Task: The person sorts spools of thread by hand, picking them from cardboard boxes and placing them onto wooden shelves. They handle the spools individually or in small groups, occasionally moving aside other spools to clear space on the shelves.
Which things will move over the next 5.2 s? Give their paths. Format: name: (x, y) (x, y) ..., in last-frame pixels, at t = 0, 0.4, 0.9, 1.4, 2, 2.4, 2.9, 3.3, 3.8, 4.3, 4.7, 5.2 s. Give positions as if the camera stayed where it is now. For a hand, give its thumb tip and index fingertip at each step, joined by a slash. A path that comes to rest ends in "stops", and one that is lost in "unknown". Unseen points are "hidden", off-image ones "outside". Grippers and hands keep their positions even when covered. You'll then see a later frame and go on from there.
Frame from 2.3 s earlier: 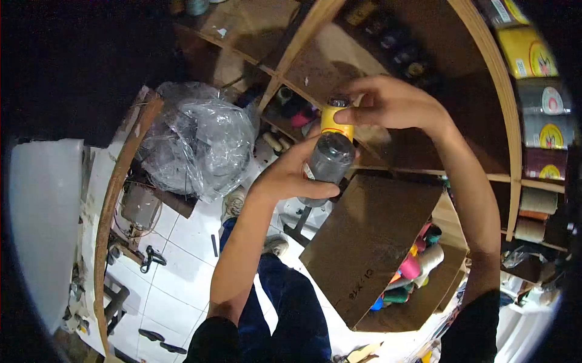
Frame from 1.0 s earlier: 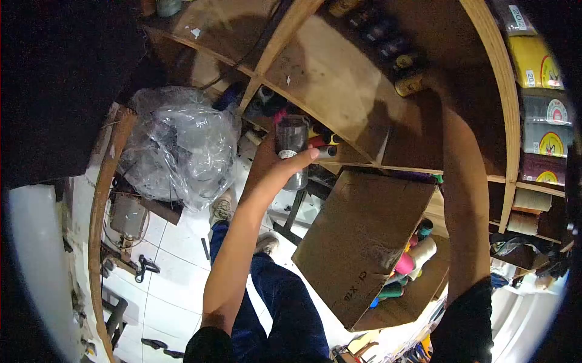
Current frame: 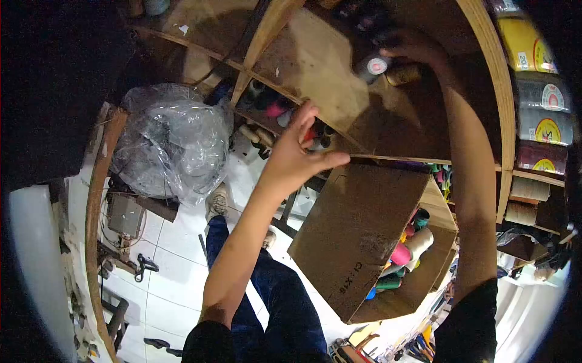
grey thread spool: (376, 66) hidden hidden hidden hidden hidden hidden hidden hidden hidden hidden (394, 63)
brown thread spool: hidden hidden hidden hidden hidden hidden (456, 273) (462, 273) (481, 281) (488, 316) (474, 321) (338, 125)
black thread spool: hidden hidden hidden hidden hidden hidden hidden hidden (458, 268) (469, 297) (440, 230) (386, 49)
left hand: (346, 160)/(309, 107) (340, 171)/(307, 112) (359, 227)/(358, 203) (419, 345)/(424, 337) (463, 295)/(463, 291) (459, 284)/(457, 282) (446, 266)/(440, 253) (451, 275)/(446, 267) (467, 279)/(467, 270) (468, 308)/(472, 289) (435, 280)/(419, 245) (350, 136)/(324, 104)
right hand: (379, 54)/(378, 30) (393, 50)/(397, 35) (401, 78)/(403, 64) (402, 347)/(402, 344) (443, 300)/(443, 296) (424, 248)/(418, 251) (448, 271)/(439, 274) (416, 250)/(420, 247) (467, 281)/(462, 267) (485, 304)/(491, 277) (474, 239)/(473, 201) (386, 25)/(387, 19)

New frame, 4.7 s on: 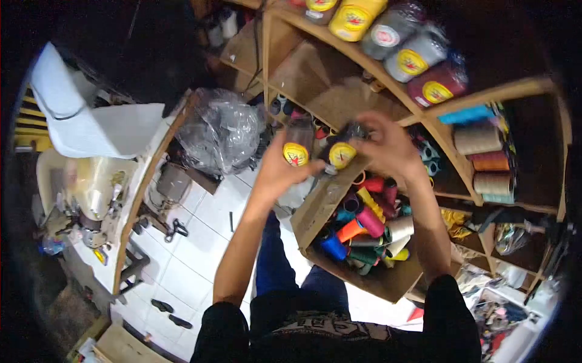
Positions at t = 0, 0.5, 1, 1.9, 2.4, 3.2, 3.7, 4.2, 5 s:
brown thread spool: (297, 145) (301, 106) (302, 115) (320, 79) (339, 54) stops
black thread spool: (345, 152) (360, 64) stops
blue thread spool: (402, 258) (402, 258) (402, 258) (402, 258) (402, 258) (402, 258) (402, 258) (402, 258) (426, 253)
left hand: (320, 165)/(304, 139) (303, 110)/(296, 97) (303, 118)/(297, 106) (308, 111)/(286, 90) (299, 135)/(281, 113) (311, 164)/(312, 151) (456, 277)/(459, 274) (443, 261)/(446, 256) (454, 271)/(451, 256)
right hand: (352, 143)/(353, 124) (354, 47)/(359, 43) (353, 52)/(361, 45) (327, 69)/(330, 62) (335, 44)/(341, 35) (331, 131)/(328, 125) (460, 272)/(457, 269) (402, 248)/(405, 239) (456, 262)/(454, 251)

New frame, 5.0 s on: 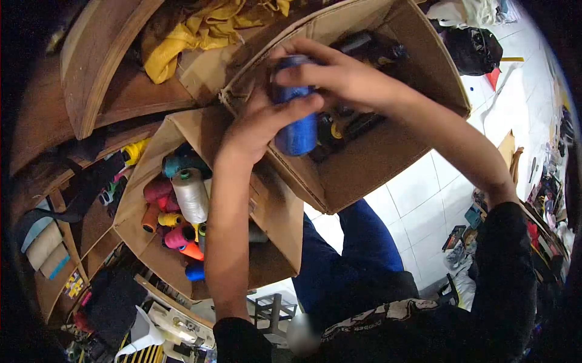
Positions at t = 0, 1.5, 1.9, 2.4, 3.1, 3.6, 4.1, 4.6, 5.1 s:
blue thread spool: (295, 107) (178, 235) (167, 318) (151, 303) (127, 281) (108, 225) (107, 234) stops
brown thread spool: hidden (186, 202) (155, 312) (142, 297) (120, 274) (112, 239) (108, 204) stops
brown thread spool: hidden (311, 122) (166, 302) (135, 305) (102, 259) (93, 227) (85, 226) (82, 206) (88, 206)
black thread spool: hidden hidden hidden hidden (114, 260) (107, 222) (104, 183) stops
left hand: (321, 103)/(298, 62) (159, 270)/(184, 140) (164, 340)/(144, 287) (146, 312)/(142, 290) (132, 286)/(113, 267) (107, 225)/(106, 210) (112, 224)/(103, 227) (111, 222)/(110, 225) (108, 226)/(110, 224)
right hand: (285, 80)/(271, 59) (318, 141)/(310, 93) (155, 322)/(127, 291) (135, 315)/(123, 302) (91, 263)/(94, 257) (83, 232)/(84, 226) (81, 233)/(81, 223) (81, 207)/(77, 209) (87, 210)/(81, 207)

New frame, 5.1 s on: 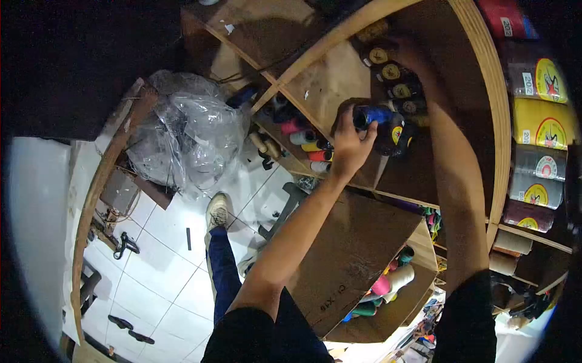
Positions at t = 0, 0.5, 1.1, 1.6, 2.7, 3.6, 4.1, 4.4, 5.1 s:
blue thread spool: (372, 116) (368, 105) (369, 37) (367, 39) stops
brown thread spool: (385, 138) (385, 138) hidden hidden (406, 112) (394, 116) (401, 117) (408, 118) (410, 117)
black thread spool: (401, 136) (401, 136) (401, 136) (401, 136) (411, 139) (407, 124) (409, 128) stops
left hand: (375, 124)/(355, 106) (358, 118)/(348, 98) (397, 151)/(380, 111) (392, 145)/(380, 114) (413, 129)/(412, 121) (384, 124)/(386, 99) (389, 125)/(389, 105) (396, 122)/(399, 107) (398, 123)/(395, 110)
right hand: (382, 51)/(386, 35) (389, 97)/(391, 97) (385, 38)/(380, 13) (377, 25)/(378, 10) (428, 130)/(418, 126) (409, 129)/(414, 122) (415, 118)/(417, 112) (415, 116)/(416, 110) (417, 124)/(418, 119)

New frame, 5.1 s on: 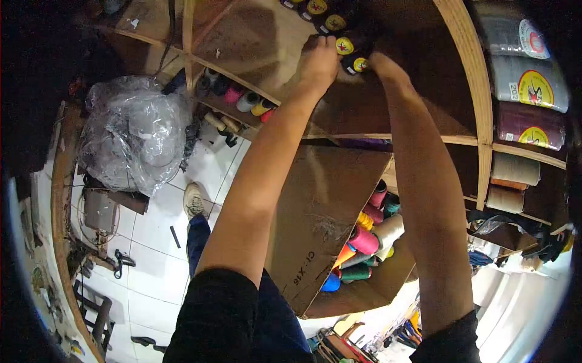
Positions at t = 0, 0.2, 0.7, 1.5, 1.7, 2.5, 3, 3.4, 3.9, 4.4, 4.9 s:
grey thread spool: hidden hidden hidden hidden hidden hidden (416, 261) (414, 262) (416, 267) (443, 279) (436, 362)
yellow thread spool: hidden hidden hidden hidden hidden (396, 235) (395, 234) (387, 230) (386, 228) (460, 272) (458, 317)
left hand: (338, 56)/(331, 43) (338, 57)/(331, 41) (303, 120)/(297, 102) (325, 361)/(335, 355) (415, 335)/(420, 326) (424, 267)/(421, 261) (418, 266)/(414, 263) (415, 266)/(412, 264) (419, 271)/(415, 263) (450, 280)/(445, 266) outside/(448, 340)
right hand: (364, 54)/(366, 50) (365, 53)/(365, 49) (385, 213)/(383, 201) (412, 318)/(413, 314) (418, 303)/(419, 299) (382, 241)/(383, 232) (401, 238)/(404, 237) (392, 233)/(398, 233) (392, 234)/(389, 230) (464, 283)/(470, 272) (463, 331)/(464, 319)

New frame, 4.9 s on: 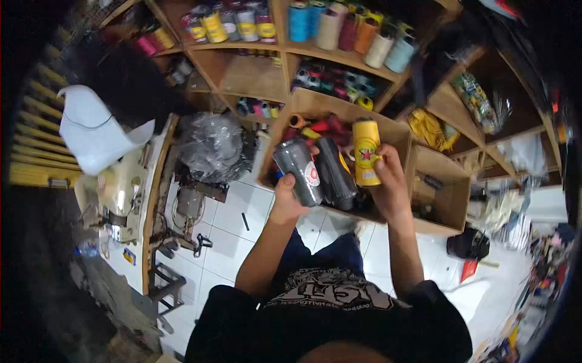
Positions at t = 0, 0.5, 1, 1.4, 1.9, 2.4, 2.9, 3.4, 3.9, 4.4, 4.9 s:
grey thread spool: (299, 172) (225, 157) (214, 127) (226, 130) (221, 125) (225, 127) (221, 126) (239, 140) (230, 139) (227, 140) (224, 142)
yellow thread spool: (366, 152) (288, 143) (250, 73) (270, 57) (275, 57) (261, 60) stops
black thread spool: (336, 172) (246, 149) (224, 121) (234, 125) (230, 119) (234, 121) (230, 121) (241, 121) (247, 88) (244, 66) (261, 56)
left hand: (288, 178)/(312, 148) (223, 163)/(239, 137) (214, 127)/(222, 116) (226, 131)/(234, 122) (222, 125)/(228, 117) (226, 128)/(231, 118) (219, 133)/(230, 119) (235, 149)/(245, 134) (231, 140)/(235, 135) (230, 140)/(231, 137) (228, 142)/(229, 140)
right hand: (376, 164)/(375, 151) (277, 148)/(282, 124) (245, 74)/(253, 62) (262, 58)/(273, 57) (271, 53)/(281, 49) (250, 65)/(258, 60) (231, 111)/(234, 111) (242, 118)/(242, 113) (251, 82)/(248, 76) (254, 61)/(245, 61) (258, 52)/(258, 50)

